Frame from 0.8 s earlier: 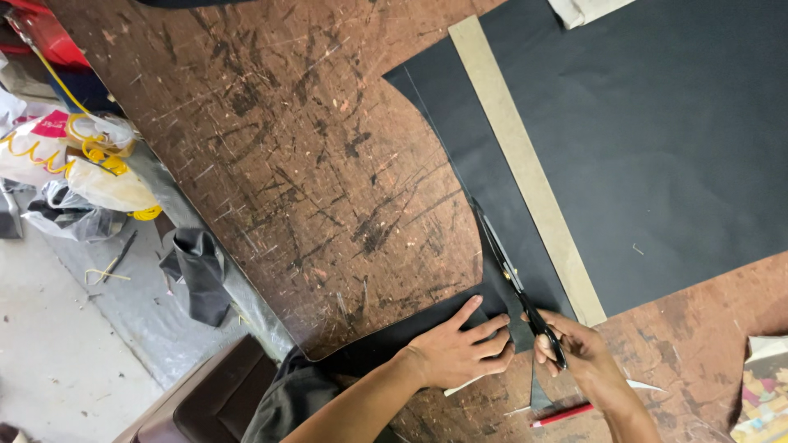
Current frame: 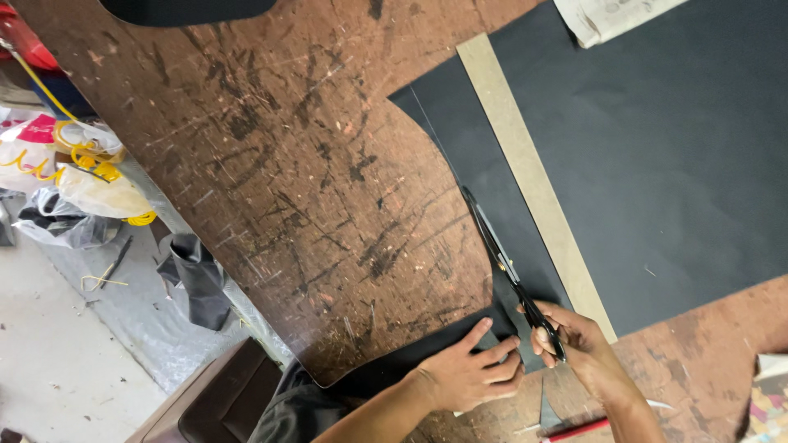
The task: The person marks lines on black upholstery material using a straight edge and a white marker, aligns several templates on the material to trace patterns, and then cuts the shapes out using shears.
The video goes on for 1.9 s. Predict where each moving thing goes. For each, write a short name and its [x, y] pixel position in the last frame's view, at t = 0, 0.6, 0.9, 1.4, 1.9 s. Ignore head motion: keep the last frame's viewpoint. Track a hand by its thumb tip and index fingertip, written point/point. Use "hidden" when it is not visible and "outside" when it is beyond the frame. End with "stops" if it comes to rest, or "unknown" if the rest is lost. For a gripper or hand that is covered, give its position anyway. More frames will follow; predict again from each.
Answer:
large black-handled shears: [512, 276] [501, 254] [494, 241] [484, 230] [463, 215]
right hand: [533, 329]/[523, 305] [525, 307]/[513, 281] [518, 296]/[507, 268] [509, 286]/[500, 259] [488, 275]/[482, 248]

